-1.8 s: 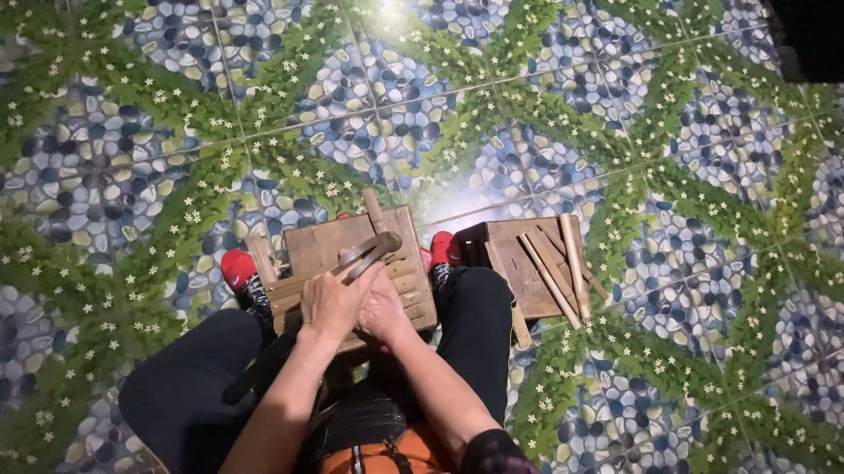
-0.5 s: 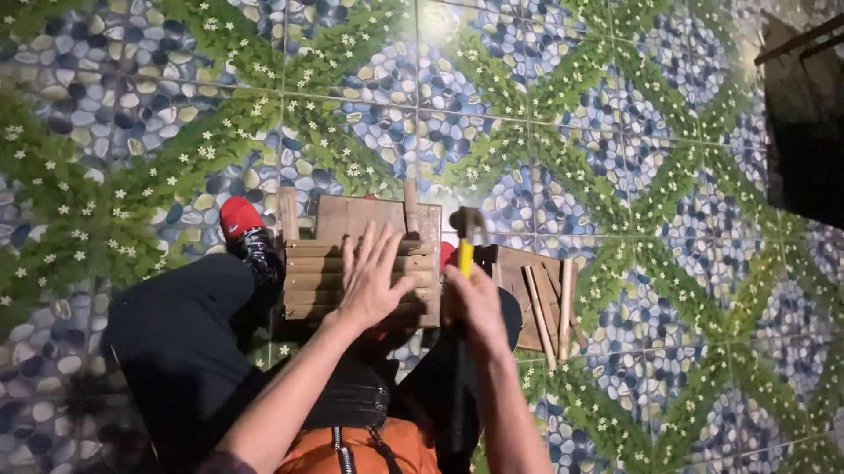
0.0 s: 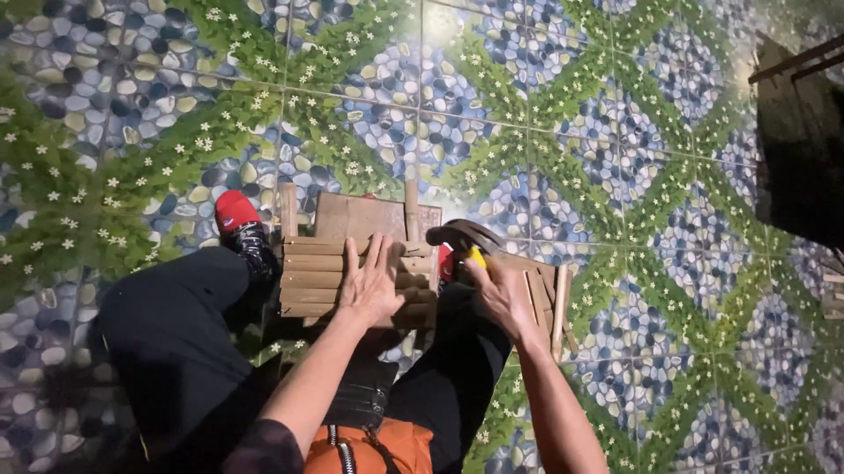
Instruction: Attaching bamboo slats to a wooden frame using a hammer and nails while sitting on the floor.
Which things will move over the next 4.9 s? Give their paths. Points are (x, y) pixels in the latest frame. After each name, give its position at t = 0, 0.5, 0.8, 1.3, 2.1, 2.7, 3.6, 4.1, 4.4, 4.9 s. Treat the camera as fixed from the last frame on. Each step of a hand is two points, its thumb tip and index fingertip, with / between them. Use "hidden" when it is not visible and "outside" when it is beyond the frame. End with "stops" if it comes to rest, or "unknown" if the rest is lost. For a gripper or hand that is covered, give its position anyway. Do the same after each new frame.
claw hammer with yellow and black handle: (491, 276) (494, 277) (506, 267) (501, 270) (497, 275) (495, 275) (490, 280) (492, 279) (495, 272) (496, 272)
left hand: (404, 296)/(395, 247) (425, 290)/(406, 248) (426, 291)/(405, 249) (426, 290)/(406, 247) (429, 289)/(407, 247) (430, 288)/(407, 248) (425, 289)/(406, 248) stops
right hand: (469, 265)/(472, 281) (451, 262)/(472, 274) (465, 244)/(484, 259) (460, 253)/(477, 266) (454, 262)/(473, 272) (455, 261)/(475, 272) (458, 266)/(469, 268) (458, 269)/(467, 266) (461, 263)/(471, 257) (462, 264)/(472, 256)

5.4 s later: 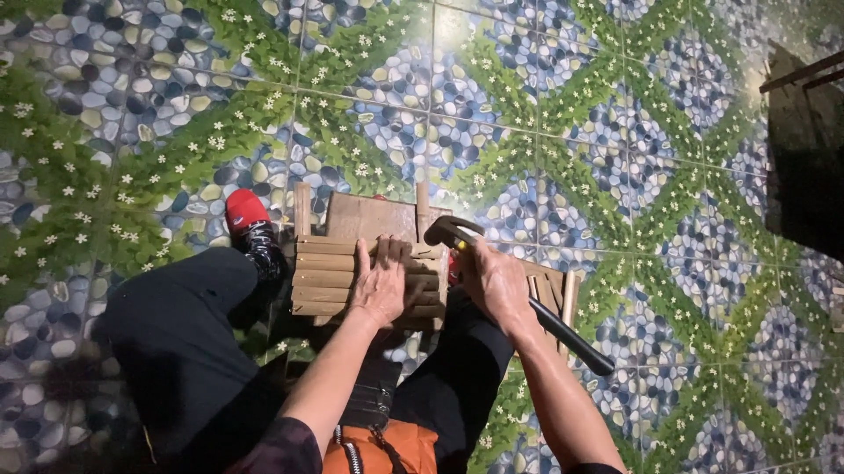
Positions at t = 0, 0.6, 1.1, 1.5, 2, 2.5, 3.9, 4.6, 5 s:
claw hammer with yellow and black handle: (497, 276) (495, 282) (494, 283) (492, 285) (488, 292) (491, 286) (486, 296) (491, 290) (493, 290)
left hand: (424, 286)/(408, 245) (422, 288)/(408, 247) (418, 287)/(409, 249) (425, 290)/(407, 250) (422, 285)/(408, 248) (398, 281)/(410, 248) (391, 283)/(410, 247) (406, 288)/(411, 250) (402, 287)/(409, 248)
right hand: (465, 268)/(474, 256) (459, 269)/(470, 266) (459, 271)/(470, 265) (455, 281)/(464, 267) (448, 274)/(461, 269) (455, 267)/(462, 260) (449, 278)/(459, 269) (455, 267)/(460, 268) (451, 273)/(461, 267)

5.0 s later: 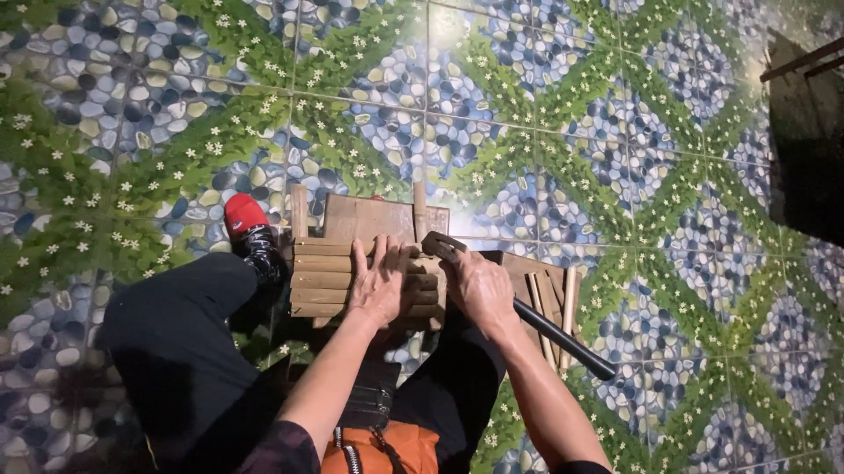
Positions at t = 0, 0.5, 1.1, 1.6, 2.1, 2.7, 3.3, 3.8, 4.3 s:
right hand: (448, 272)/(458, 266) (449, 277)/(460, 263) (453, 269)/(465, 256) (453, 266)/(461, 251) (454, 265)/(463, 254) (446, 271)/(453, 257) (460, 264)/(460, 248) stops

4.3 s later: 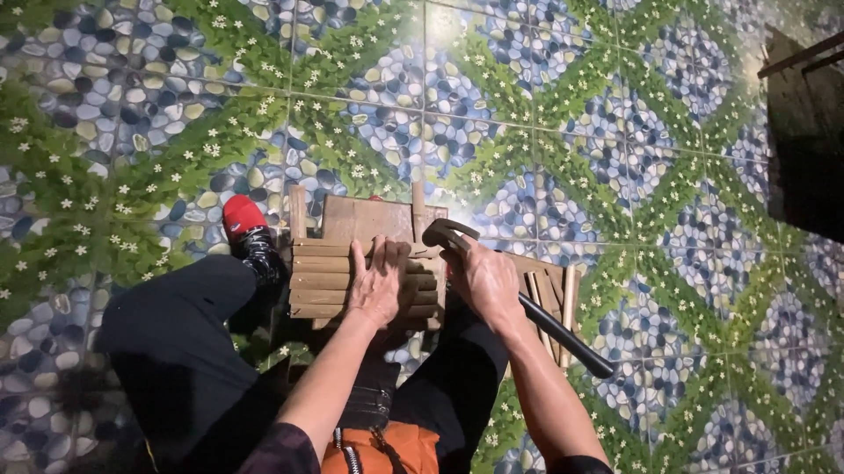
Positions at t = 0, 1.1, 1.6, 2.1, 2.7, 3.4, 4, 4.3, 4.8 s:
claw hammer with yellow and black handle: (494, 278) (494, 283) (496, 283) (491, 276) (445, 263) (360, 292) (381, 291) (381, 290) (374, 294)
left hand: (386, 287)/(407, 246) (414, 284)/(405, 248) (407, 283)/(408, 250) (392, 280)/(404, 250) (435, 309)/(423, 279) (368, 319)/(368, 319) (384, 321)/(378, 314) (385, 319)/(379, 315) (374, 324)/(359, 318)
right hand: (450, 270)/(461, 252) (447, 269)/(461, 259) (450, 273)/(463, 257) (448, 252)/(457, 261) (468, 231)/(455, 238) (364, 290)/(385, 250) (370, 272)/(382, 238) (347, 273)/(370, 236) (349, 275)/(372, 239)

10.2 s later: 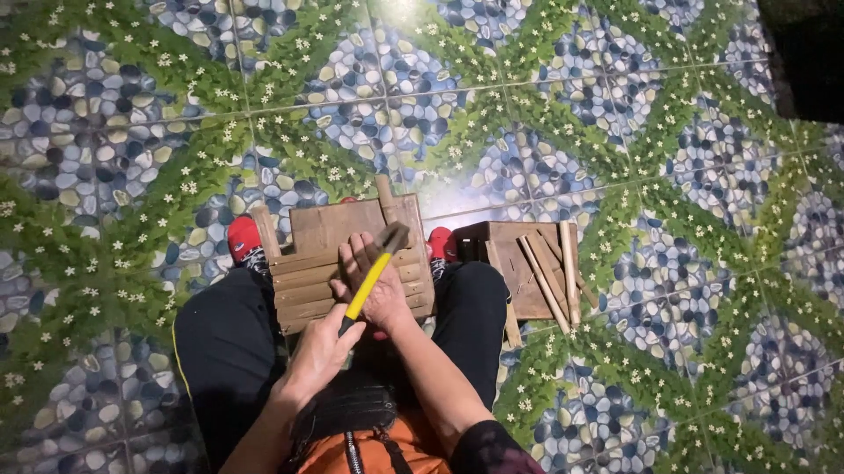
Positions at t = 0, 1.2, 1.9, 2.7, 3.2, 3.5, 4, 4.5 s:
left hand: (362, 326)/(349, 325) (364, 325)/(353, 306) (363, 327)/(354, 317) (364, 332)/(355, 320) (365, 330)/(358, 319) (368, 336)/(359, 326) (368, 332)/(360, 323) (367, 331)/(354, 327)

